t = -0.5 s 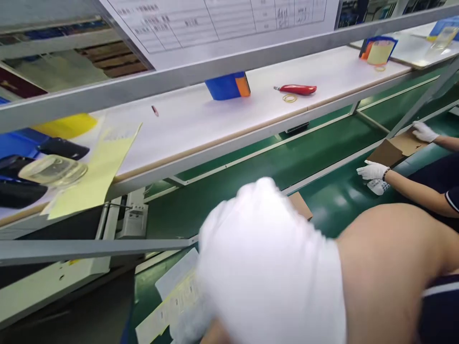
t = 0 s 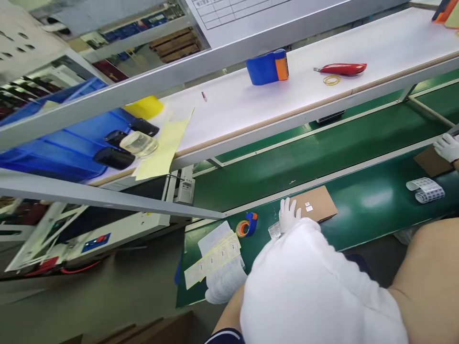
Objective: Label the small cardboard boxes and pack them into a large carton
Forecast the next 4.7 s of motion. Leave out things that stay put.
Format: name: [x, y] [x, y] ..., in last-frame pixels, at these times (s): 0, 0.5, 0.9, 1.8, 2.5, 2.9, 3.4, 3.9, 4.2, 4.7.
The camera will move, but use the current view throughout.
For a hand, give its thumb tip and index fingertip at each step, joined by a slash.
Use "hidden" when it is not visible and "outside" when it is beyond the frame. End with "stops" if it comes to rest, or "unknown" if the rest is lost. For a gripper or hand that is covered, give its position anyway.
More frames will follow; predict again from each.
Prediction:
small cardboard box with two labels: [314, 205] [309, 210] [305, 207] [304, 204] stops

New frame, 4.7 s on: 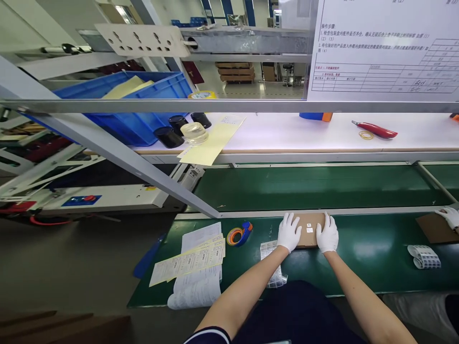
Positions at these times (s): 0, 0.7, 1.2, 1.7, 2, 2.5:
small labelled cardboard box: [437, 227] [437, 227] [367, 226] [362, 252] [352, 265] [304, 260]
left hand: [299, 226]/[299, 218] [299, 226]/[299, 218] [299, 226]/[299, 218] [299, 224]/[299, 217] [308, 258]/[308, 254] [296, 256]/[286, 240]
right hand: [321, 224]/[327, 212] [321, 224]/[327, 212] [351, 214]/[353, 204] [374, 235]/[384, 223] [370, 249]/[383, 244] [332, 257]/[344, 249]

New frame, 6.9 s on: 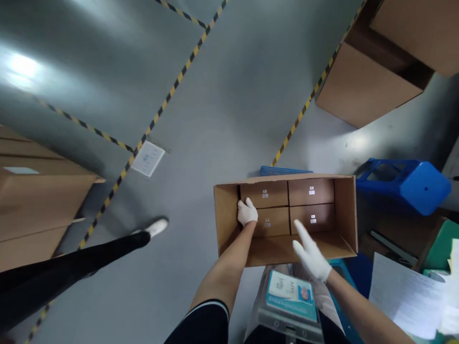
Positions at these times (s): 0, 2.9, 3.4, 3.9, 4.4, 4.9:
large cardboard carton: [286, 219] [293, 211] [287, 207] [279, 204] [254, 215] [243, 220]
blue and orange tape dispenser: hidden [377, 254] [310, 229] [247, 207] [258, 207] [258, 210]
left hand: [248, 200]/[243, 202] [286, 224]/[278, 209] [283, 221]/[278, 206] [283, 217]/[283, 206] [237, 219]/[245, 213] [222, 211]/[227, 210]
right hand: [297, 237]/[298, 219] [372, 239]/[362, 240] unknown

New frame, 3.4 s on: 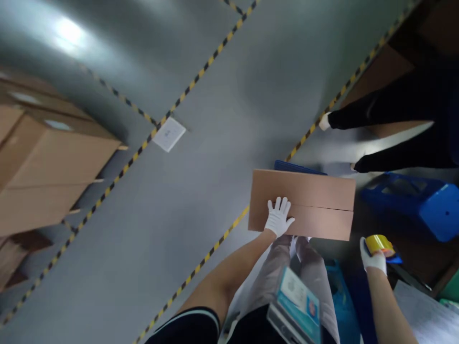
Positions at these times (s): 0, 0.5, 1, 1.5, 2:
large cardboard carton: [302, 204] [295, 200] [271, 206] [260, 208] [263, 207]
blue and orange tape dispenser: [323, 231] [263, 196] [273, 198] [273, 201] [266, 200]
left hand: [294, 218]/[290, 202] [295, 214]/[297, 203] [251, 207]/[258, 203] [238, 196]/[242, 196] [237, 193]/[241, 192]

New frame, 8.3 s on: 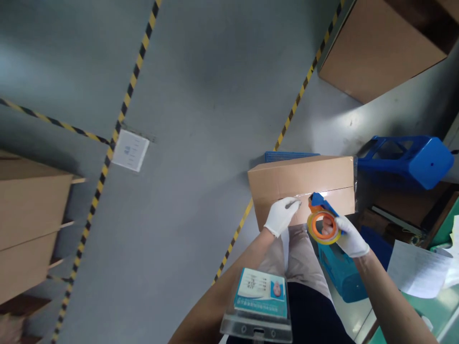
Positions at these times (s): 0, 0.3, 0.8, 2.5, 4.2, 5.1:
large cardboard carton: [303, 190] [304, 187] [304, 187] [304, 190] [285, 194] [301, 191]
blue and orange tape dispenser: [323, 220] [327, 234] [323, 232] [307, 206] [249, 250] [250, 214]
left hand: [301, 201]/[301, 203] [320, 212]/[318, 220] [320, 214]/[318, 219] [311, 162]/[305, 168] unknown
right hand: [332, 225]/[322, 209] [329, 248]/[334, 221] [324, 242]/[333, 220] [300, 217]/[311, 202] [249, 262]/[259, 240] [241, 227]/[256, 208]

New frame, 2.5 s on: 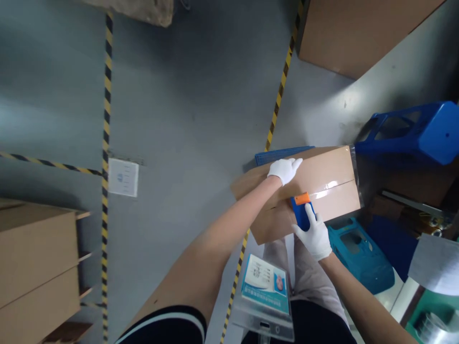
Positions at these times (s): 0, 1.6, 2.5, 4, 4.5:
large cardboard carton: [298, 193] [269, 208] [294, 195] hidden [312, 199]
blue and orange tape dispenser: [303, 210] [237, 278] [240, 231] [408, 313] hidden
right hand: [297, 225]/[307, 206] [241, 292]/[246, 267] [232, 247]/[246, 223] [412, 326]/[402, 310] unknown

